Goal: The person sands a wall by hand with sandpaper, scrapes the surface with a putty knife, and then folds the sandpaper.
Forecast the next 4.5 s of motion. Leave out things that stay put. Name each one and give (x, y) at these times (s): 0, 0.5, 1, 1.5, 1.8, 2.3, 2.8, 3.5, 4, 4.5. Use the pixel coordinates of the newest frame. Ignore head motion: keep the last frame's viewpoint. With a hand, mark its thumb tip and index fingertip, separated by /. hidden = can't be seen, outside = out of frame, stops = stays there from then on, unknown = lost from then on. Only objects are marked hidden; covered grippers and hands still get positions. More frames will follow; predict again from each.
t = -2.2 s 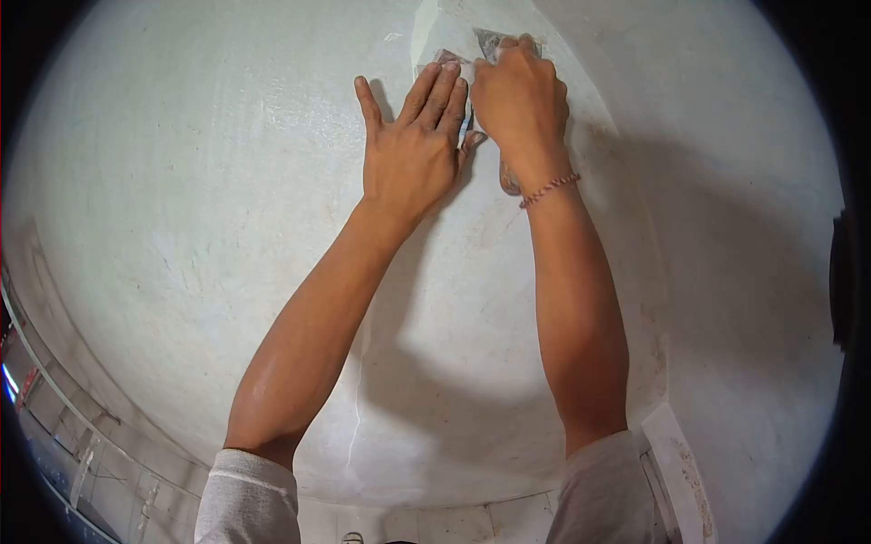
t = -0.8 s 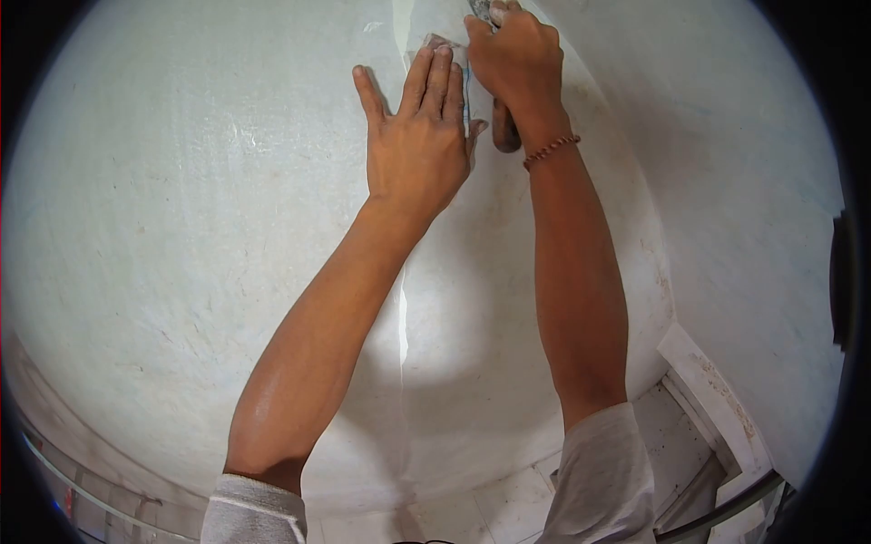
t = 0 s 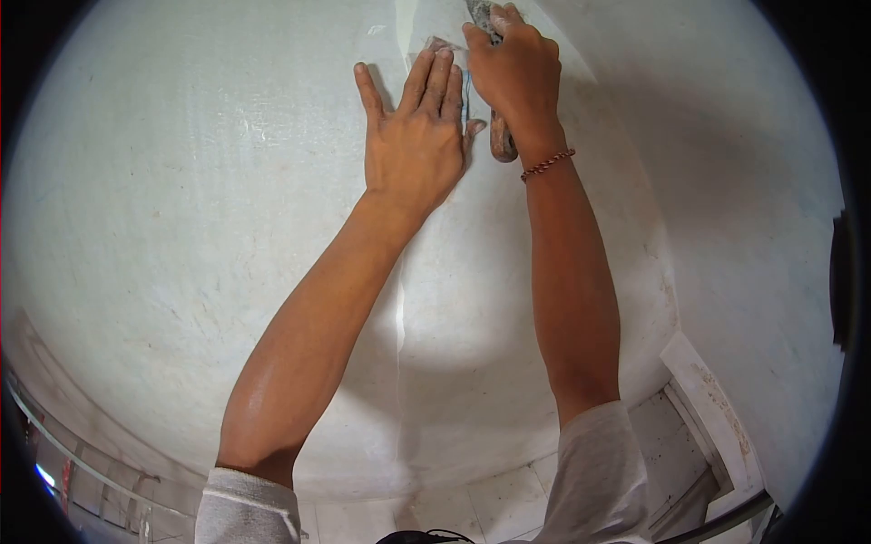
putty knife with wooden handle: (498, 68) (506, 79) (504, 72) (505, 70) (517, 81) (510, 73) (495, 74) (499, 70) (493, 68) (529, 83)
right hand: (472, 26)/(501, 7) (476, 38)/(501, 16) (476, 32)/(502, 14) (476, 32)/(503, 9) (479, 42)/outside (478, 32)/(502, 7) (465, 38)/(497, 9) (472, 29)/(498, 5) (467, 28)/(489, 10) (500, 43)/(521, 28)

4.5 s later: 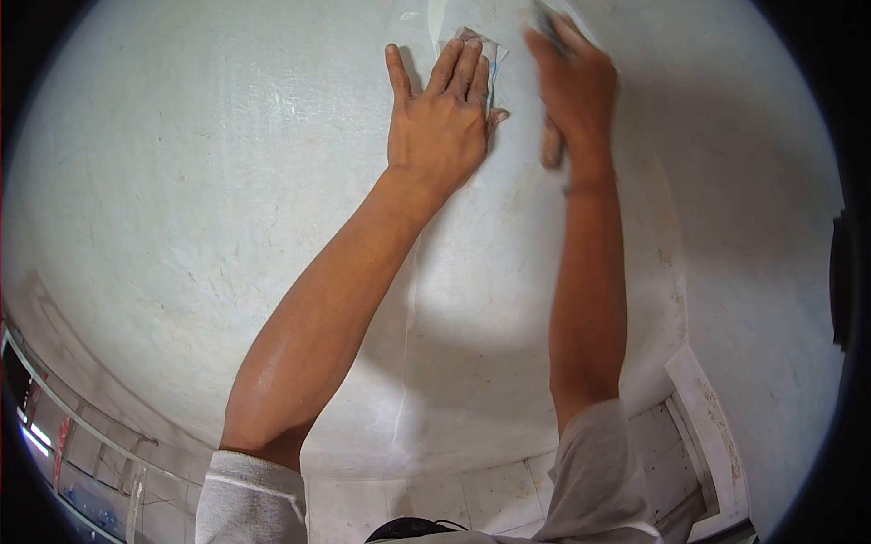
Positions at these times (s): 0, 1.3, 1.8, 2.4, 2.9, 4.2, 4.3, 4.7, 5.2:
folded sandpaper sheet: (467, 65) (544, 72) (544, 17) (481, 59) (479, 93) (463, 207) (463, 214) (456, 224) (475, 160)
putty knife with wooden handle: (553, 79) (538, 467) (534, 445) (521, 449) (506, 447) (543, 305) (530, 317) (526, 316) (529, 273)
left hand: (496, 107)/(477, 58) (558, 100)/(555, 55) (561, 51)/(549, 9) (491, 88)/(479, 47) (491, 137)/(484, 97) (478, 227)/(469, 187) (470, 250)/(467, 213) (468, 258)/(462, 223) (488, 203)/(484, 157)
right hand: (526, 38)/(548, 25) (534, 462)/(539, 446) (530, 440)/(528, 431) (517, 445)/(513, 436) (497, 444)/(497, 443) (534, 307)/(551, 271) (517, 319)/(533, 284) (515, 312)/(532, 285) (507, 267)/(527, 234)

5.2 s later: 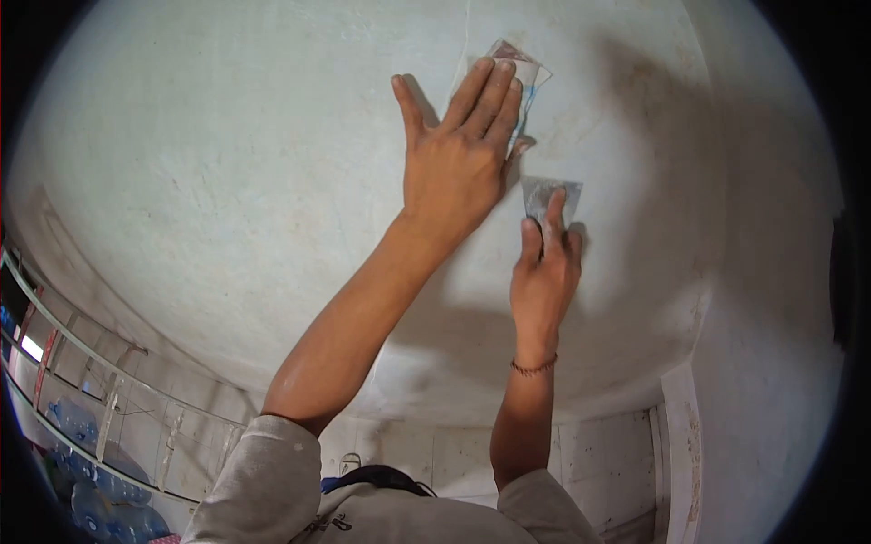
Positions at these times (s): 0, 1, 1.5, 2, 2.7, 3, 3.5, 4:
folded sandpaper sheet: (509, 84) (502, 115) (551, 94) (566, 87) (566, 92) stops
putty knife with wooden handle: (550, 237) (641, 147) (656, 145) (656, 155) (654, 146) (653, 150) (656, 139) (653, 136)
left hand: (517, 140)/(520, 83) (521, 171)/(514, 114) (556, 144)/(576, 83) (587, 143)/(590, 81) (586, 145)/(594, 84) (581, 146)/(587, 90) stops
right hand: (526, 223)/(557, 190) (624, 121)/(650, 104) (643, 115)/(664, 104) (647, 127)/(664, 121) (645, 111)/(667, 110) (640, 116)/(659, 116) (646, 106)/(665, 107) (639, 99)/(663, 95)

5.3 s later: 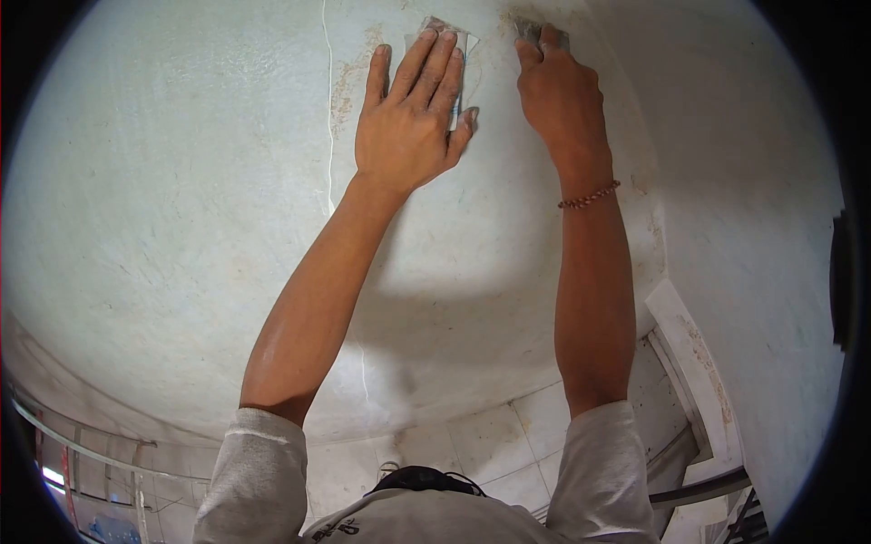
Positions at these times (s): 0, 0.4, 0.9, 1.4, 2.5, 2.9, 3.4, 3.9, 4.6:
putty knife with wooden handle: (548, 71) (551, 58) (565, 33) (558, 46) (556, 58) (561, 48) (553, 50) (545, 56) (548, 49)
right hand: (524, 43)/(550, 33) (527, 27)/(550, 19) (544, 12)/(555, 19) (548, 6)/(555, 19) (544, 11)/(560, 33) (549, 4)/(566, 26) (540, 14)/(546, 40) (532, 16)/(549, 35) (539, 10)/(553, 31)

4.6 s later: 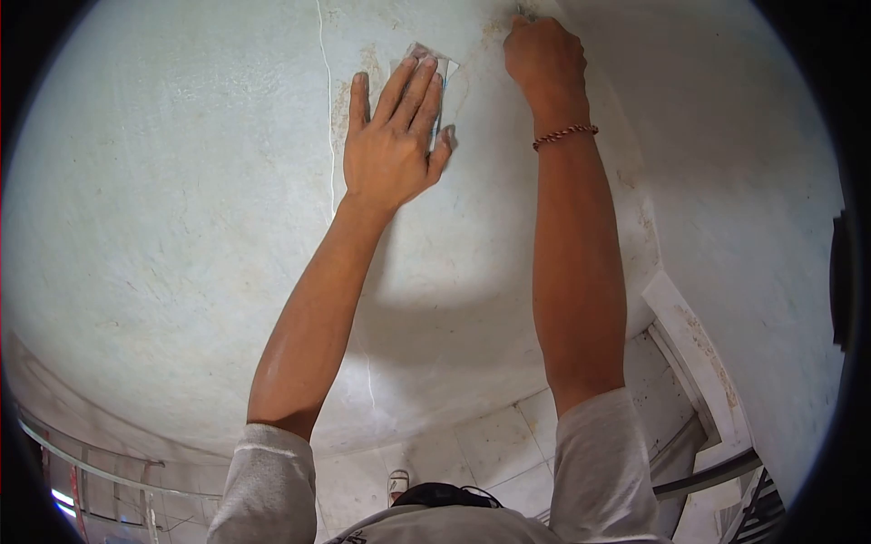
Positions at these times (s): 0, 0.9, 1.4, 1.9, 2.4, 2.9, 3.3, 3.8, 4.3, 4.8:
folded sandpaper sheet: (421, 87) (418, 87) (418, 90) (412, 91) (412, 91) (444, 56) (469, 31) (500, 4) (517, 13) outside
putty knife with wooden handle: (529, 57) (531, 56) (532, 67) (530, 68) (535, 52) (544, 75) (550, 95) (558, 122) (567, 141) (567, 144)
left hand: (441, 124)/(437, 78) (439, 130)/(441, 79) (439, 129)/(435, 81) (430, 133)/(435, 81) (431, 130)/(428, 85) (434, 114)/(429, 60) (495, 22)/outside (509, 39)/(513, 4) (523, 47)/(529, 18) (518, 18)/outside
right hand: (519, 21)/(533, 39) (516, 14)/(531, 28) (523, 40)/(527, 49) (520, 24)/(533, 38) (524, 22)/(534, 29) (558, 34)/(577, 11) (526, 74)/(528, 47) (537, 103)/(565, 77) (537, 133)/(574, 101) (535, 138)/(572, 103)

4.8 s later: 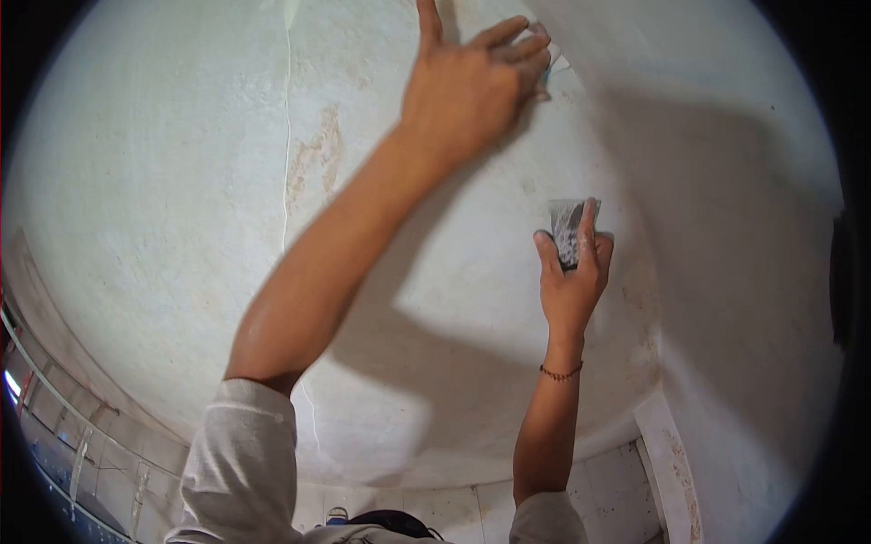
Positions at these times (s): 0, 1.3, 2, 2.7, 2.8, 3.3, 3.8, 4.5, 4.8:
folded sandpaper sheet: (533, 57) outside outside outside outside outside (367, 18) (361, 21) (357, 21)
putty knife with wooden handle: (570, 250) (571, 250) (570, 248) (568, 248) (567, 249) (511, 121) (490, 92) (495, 77) (484, 72)
left hand: (531, 87)/(539, 58) (405, 18)/outside outside outside (422, 0)/outside outside (357, 50)/(391, 22) (354, 55)/(385, 27) (364, 57)/(382, 27)
right hand: (534, 236)/(588, 201) (540, 229)/(593, 199) (540, 230)/(593, 200) (540, 226)/(594, 202) (540, 226)/(595, 200) (475, 132)/(505, 60) (519, 100)/(483, 38) (520, 76)/(460, 21) (510, 72)/(459, 21)

